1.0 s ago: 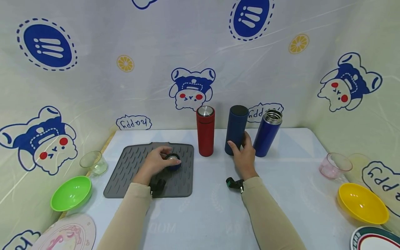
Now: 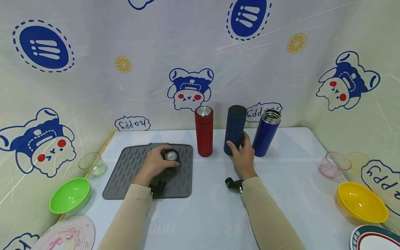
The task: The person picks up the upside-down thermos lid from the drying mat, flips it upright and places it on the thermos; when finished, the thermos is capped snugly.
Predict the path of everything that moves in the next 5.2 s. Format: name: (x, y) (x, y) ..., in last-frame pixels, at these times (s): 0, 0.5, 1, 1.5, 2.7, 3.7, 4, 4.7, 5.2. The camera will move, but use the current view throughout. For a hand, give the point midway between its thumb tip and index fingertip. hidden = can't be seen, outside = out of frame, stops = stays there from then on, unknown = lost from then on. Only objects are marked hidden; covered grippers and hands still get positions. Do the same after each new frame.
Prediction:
blue thermos lid: (171, 157) (175, 150) (182, 146) (195, 148) (205, 148) (206, 148) (214, 145) (248, 122) (268, 113)
left hand: (174, 156) (179, 149) (185, 145) (198, 148) (198, 145) (202, 147) (212, 144) (246, 122) (266, 112)
right hand: (235, 136) (234, 136) (239, 133) (230, 131) (203, 148) (209, 148) (219, 145) (260, 125) (285, 127)

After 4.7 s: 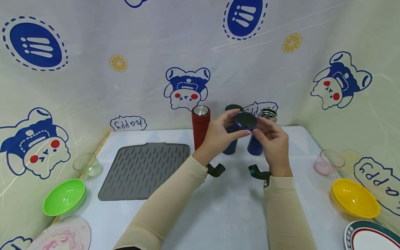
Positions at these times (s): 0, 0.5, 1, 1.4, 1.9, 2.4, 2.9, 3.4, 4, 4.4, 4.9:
blue thermos lid: (246, 122) (265, 112) (271, 103) (272, 108) (269, 111) stops
left hand: (243, 121) (263, 111) (271, 101) (272, 104) (270, 108) (272, 106) (274, 105) (273, 109) (275, 104) stops
right hand: (257, 124) (281, 126) (267, 131) (262, 133) stops

